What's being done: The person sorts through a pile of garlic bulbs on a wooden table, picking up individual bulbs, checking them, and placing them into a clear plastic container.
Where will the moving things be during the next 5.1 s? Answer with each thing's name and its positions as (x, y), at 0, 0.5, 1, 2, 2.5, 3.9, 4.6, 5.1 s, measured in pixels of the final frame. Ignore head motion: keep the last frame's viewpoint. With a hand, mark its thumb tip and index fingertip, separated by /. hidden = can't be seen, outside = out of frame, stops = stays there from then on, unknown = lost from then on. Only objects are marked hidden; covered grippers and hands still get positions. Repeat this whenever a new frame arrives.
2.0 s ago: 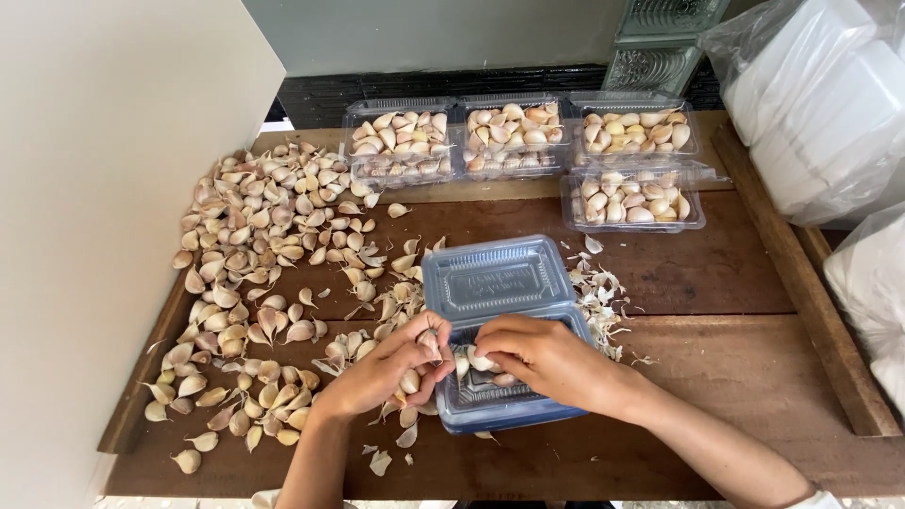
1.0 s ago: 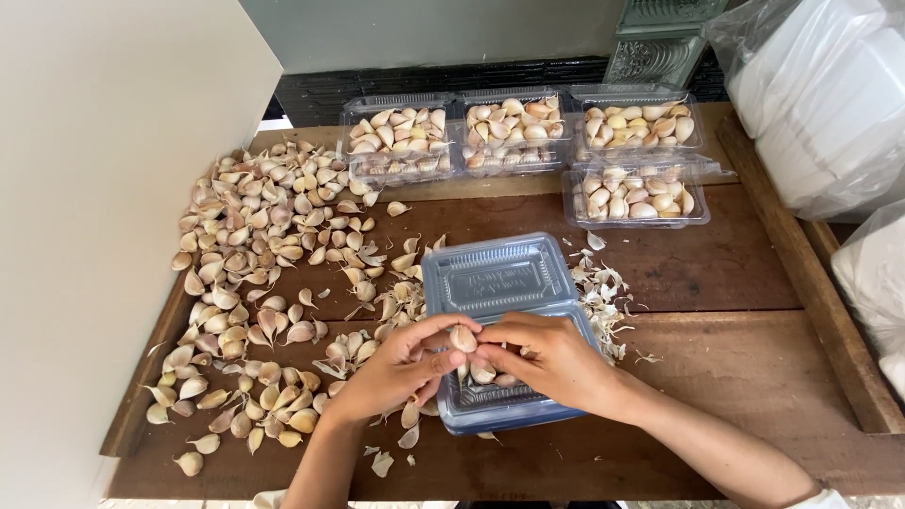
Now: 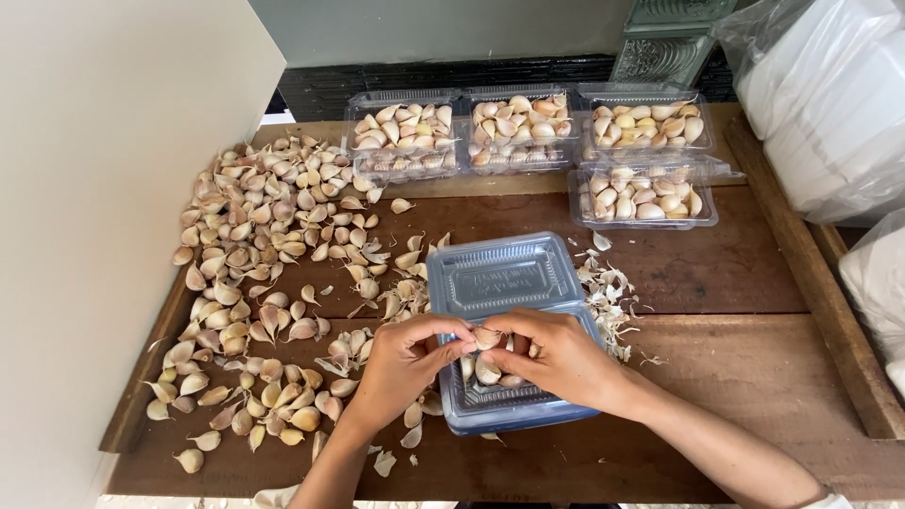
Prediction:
pale garlic clove: hidden hidden hidden hidden hidden (456, 332) (497, 350) (532, 373)
cream garlic clove: hidden hidden hidden hidden hidden (425, 334) (453, 369) (486, 375)
large pinkish garlic clove: hidden hidden hidden hidden hidden (532, 344) (545, 353) (575, 368)
left hand: (473, 353)/(473, 338) (467, 340)/(475, 333) (471, 348)/(482, 332) (476, 348)/(481, 317) (481, 364)/(482, 340) (460, 335)/(476, 321) (500, 360)/(499, 348) (541, 389)/(537, 375)
right hand: (488, 360)/(478, 332) (489, 358)/(480, 338) (495, 356)/(481, 333) (497, 349)/(486, 348) (493, 361)/(480, 353) (499, 356)/(478, 330) (512, 360)/(499, 337) (551, 368)/(541, 361)

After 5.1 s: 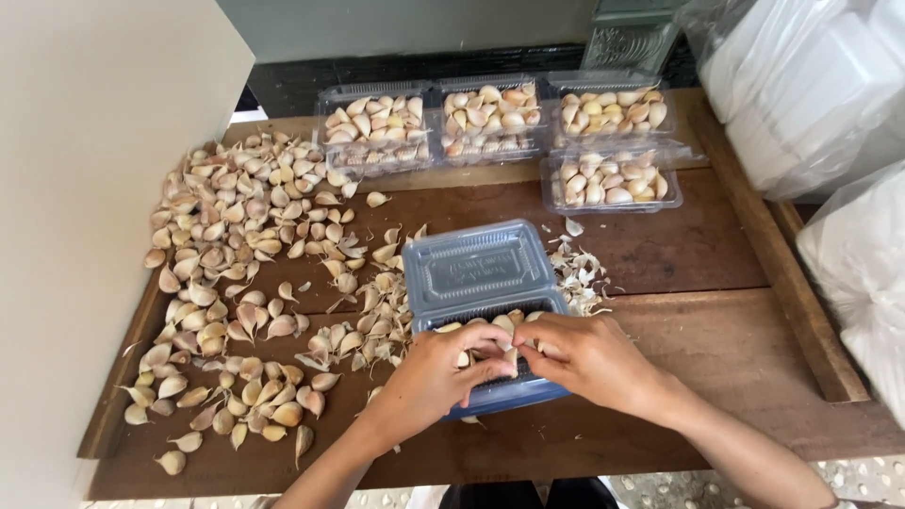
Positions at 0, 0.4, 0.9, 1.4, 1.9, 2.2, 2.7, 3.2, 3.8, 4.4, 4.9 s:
cream garlic clove: (462, 359) (466, 361) (461, 355) (477, 361) (468, 362) (468, 363) (467, 364) (466, 365) (463, 369) (461, 377) (460, 383)
large pinkish garlic clove: (549, 348) (561, 354) (578, 345) (577, 354) (601, 342) (631, 319) (593, 347) (547, 364) hidden hidden hidden
left hand: (515, 369)/(512, 356) (514, 368)/(523, 356) (520, 364)/(531, 355) (532, 368)/(537, 339) (527, 361)/(539, 351) (525, 379)/(529, 356) (511, 344)/(514, 346) (470, 382)/(501, 376) (455, 377)/(484, 359) (447, 400)/(470, 384) (339, 287)/(351, 274)
right hand: (526, 350)/(516, 343) (533, 356)/(523, 348) (547, 356)/(533, 353) (546, 358)/(535, 347) (575, 342)/(562, 329) (606, 321)/(596, 293) (583, 369)/(557, 337) (560, 366)/(543, 366) (545, 370)/(531, 364) (534, 370)/(521, 365) (466, 337)/(464, 342)

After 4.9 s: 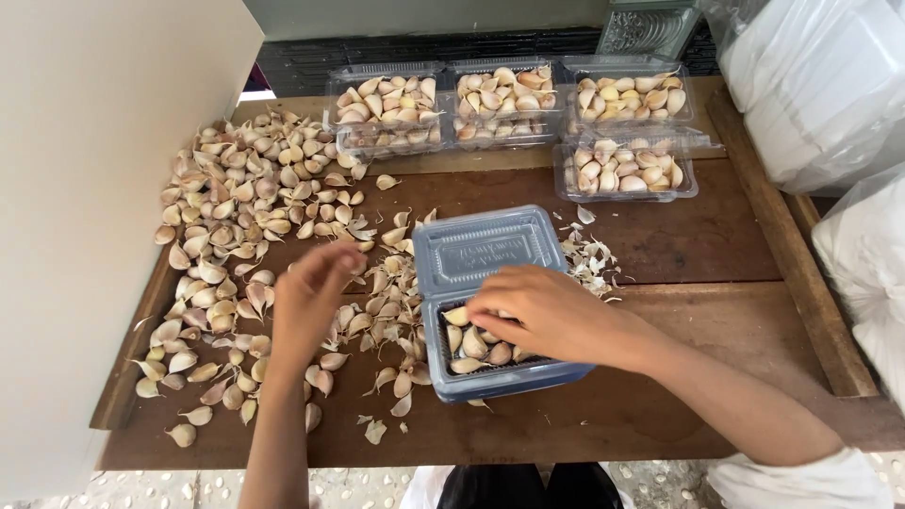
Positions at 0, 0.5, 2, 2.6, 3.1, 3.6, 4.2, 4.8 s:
left hand: (351, 267)/(363, 255) (374, 272)/(359, 234) (306, 266)/(306, 247) (334, 274)/(323, 277) (340, 277)/(330, 272) (345, 280)/(334, 274) (340, 279)/(331, 270) (337, 282)/(331, 264)
right hand: (478, 320)/(475, 326) (385, 239)/(364, 237) (376, 270)/(345, 241) (379, 272)/(368, 278) (388, 305)/(369, 291) (387, 304)/(372, 292) (377, 294)/(356, 283) (364, 275)/(349, 271)

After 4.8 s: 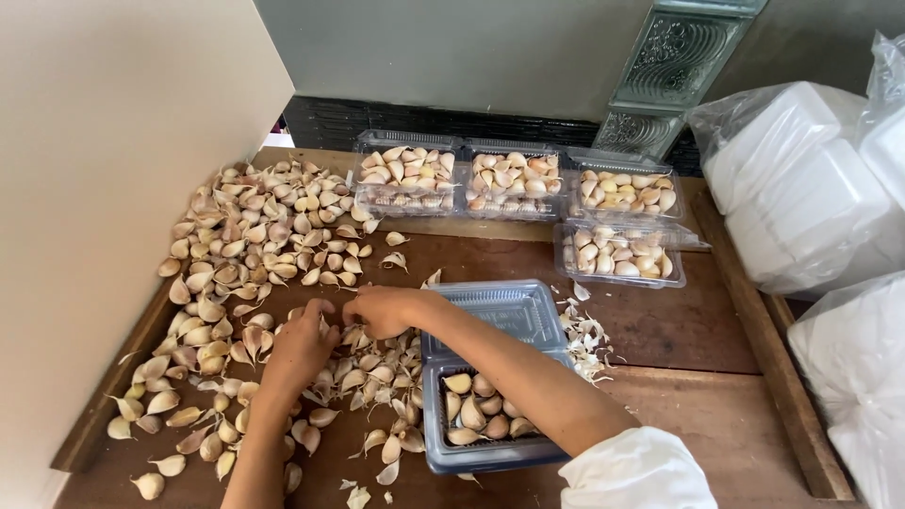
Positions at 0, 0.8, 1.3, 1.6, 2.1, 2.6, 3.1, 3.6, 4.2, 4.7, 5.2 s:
small cream garlic clove: hidden hidden hidden hidden hidden (409, 299) (527, 343) (540, 349) hidden hidden hidden
yellowish garlic clove: hidden hidden hidden hidden hidden (422, 301) (541, 345) (555, 352) (560, 327) (582, 313) (604, 299)
left hand: (335, 333)/(331, 314) (344, 350)/(338, 320) (327, 336)/(334, 322) (318, 330)/(325, 316) (316, 329)/(328, 315) (369, 370)/(376, 356) (374, 354)/(383, 330) (441, 332)/(450, 333) (395, 304)/(398, 285) (395, 303)/(403, 285) (403, 330)/(421, 289)
right hand: (364, 329)/(349, 323) (374, 326)/(343, 318) (373, 343)/(349, 341) (375, 356)/(354, 341) (362, 328)/(349, 327) (397, 318)/(396, 316) (513, 353)/(507, 358) (532, 363)/(520, 358) (541, 336)/(526, 338) (580, 317)/(569, 312) (594, 311)/(581, 304)

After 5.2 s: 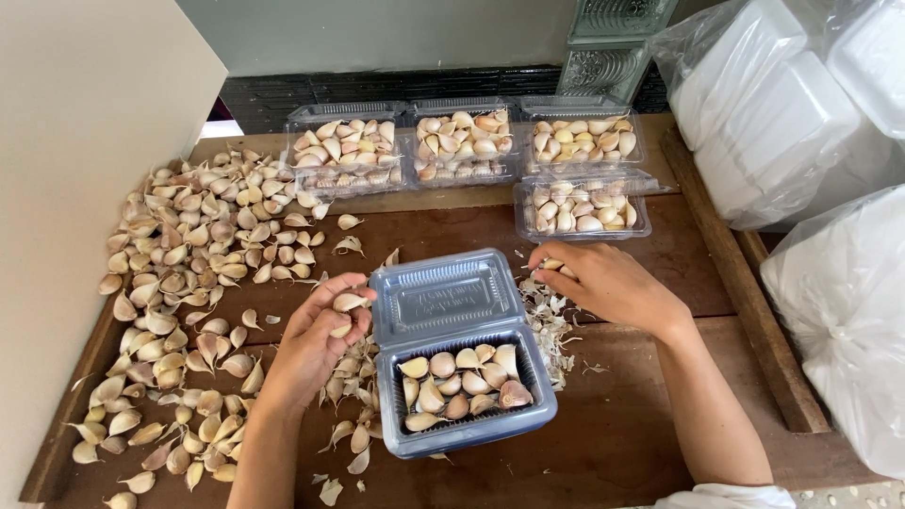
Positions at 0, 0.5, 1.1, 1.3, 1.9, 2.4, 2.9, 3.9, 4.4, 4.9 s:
slender pale garlic clove: (349, 301) (377, 321) (399, 329) (411, 339) (414, 342) (416, 358) (413, 342) (422, 345) (432, 362) (436, 373)
plump white garlic clove: (339, 328) (356, 353) hidden hidden hidden (372, 364) hidden hidden (385, 367) (389, 372)
small cream garlic clove: hidden hidden hidden (474, 351) (459, 368) (445, 365) (437, 377) (434, 374) hidden hidden
yellowish garlic clove: (552, 264) (540, 325) (512, 341) (503, 346) (481, 360) (473, 359) (468, 375) (479, 369) (486, 365) (478, 380)
left hand: (346, 322)/(362, 277) (366, 310)/(393, 302) (388, 330)/(411, 311) (405, 343)/(426, 330) (409, 344)/(433, 337) (425, 369)/(434, 354) (407, 346)/(430, 329) (417, 357)/(431, 333) (438, 379)/(436, 361) (438, 385)/(425, 379)
right hand: (541, 279)/(530, 272) (506, 337)/(476, 318) (495, 345)/(463, 332) (475, 359)/(460, 349) (458, 378)/(468, 376) (451, 376)/(436, 363) (444, 388)/(435, 379) (453, 373)/(444, 369) (445, 372)/(445, 365) (441, 391)/(436, 377)

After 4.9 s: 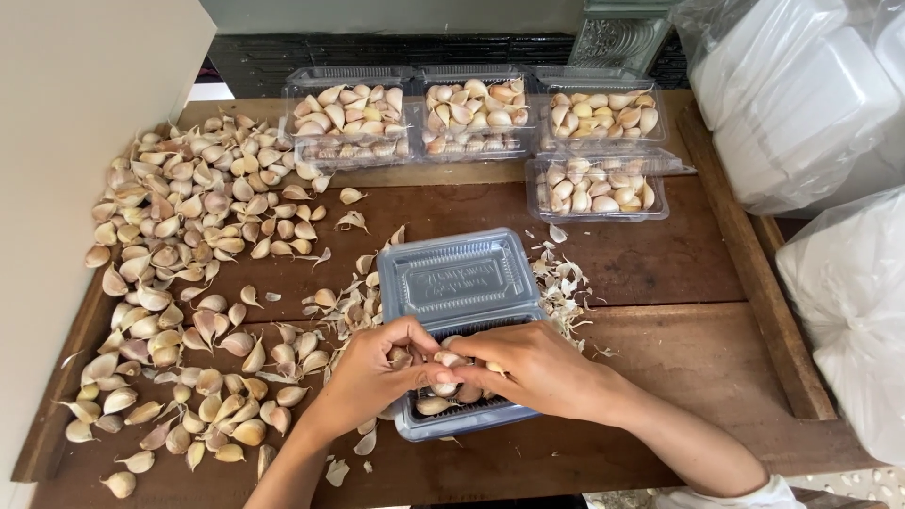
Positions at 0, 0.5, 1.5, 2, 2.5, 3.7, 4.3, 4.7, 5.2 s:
slender pale garlic clove: (450, 359) (431, 387) (442, 385) stops
plump white garlic clove: (400, 358) (401, 346) (401, 324) (432, 327) (434, 326) (428, 337) (426, 352) (425, 354) (439, 340)
yellowish garlic clove: (495, 368) (496, 360) (498, 345) (484, 342) (488, 325) (492, 385) (497, 357) (541, 299) (566, 295)
scrap of garlic skin: hidden hidden hidden hidden hidden hidden (449, 342) (477, 293) hidden
left hand: (452, 372)/(437, 364) (404, 328)/(418, 338) (399, 342)/(430, 300) (424, 339)/(446, 299) (424, 336)/(440, 314) (433, 362)/(441, 323) (439, 367)/(437, 343) (436, 368)/(437, 343) (438, 354)/(451, 327)
right hand: (456, 379)/(450, 364) (444, 395)/(433, 390) (462, 347)/(431, 325) (444, 347)/(431, 316) (448, 332)/(436, 317) (460, 343)/(441, 342) (445, 348)/(443, 357) (491, 297)/(482, 293) (553, 300)/(560, 285)

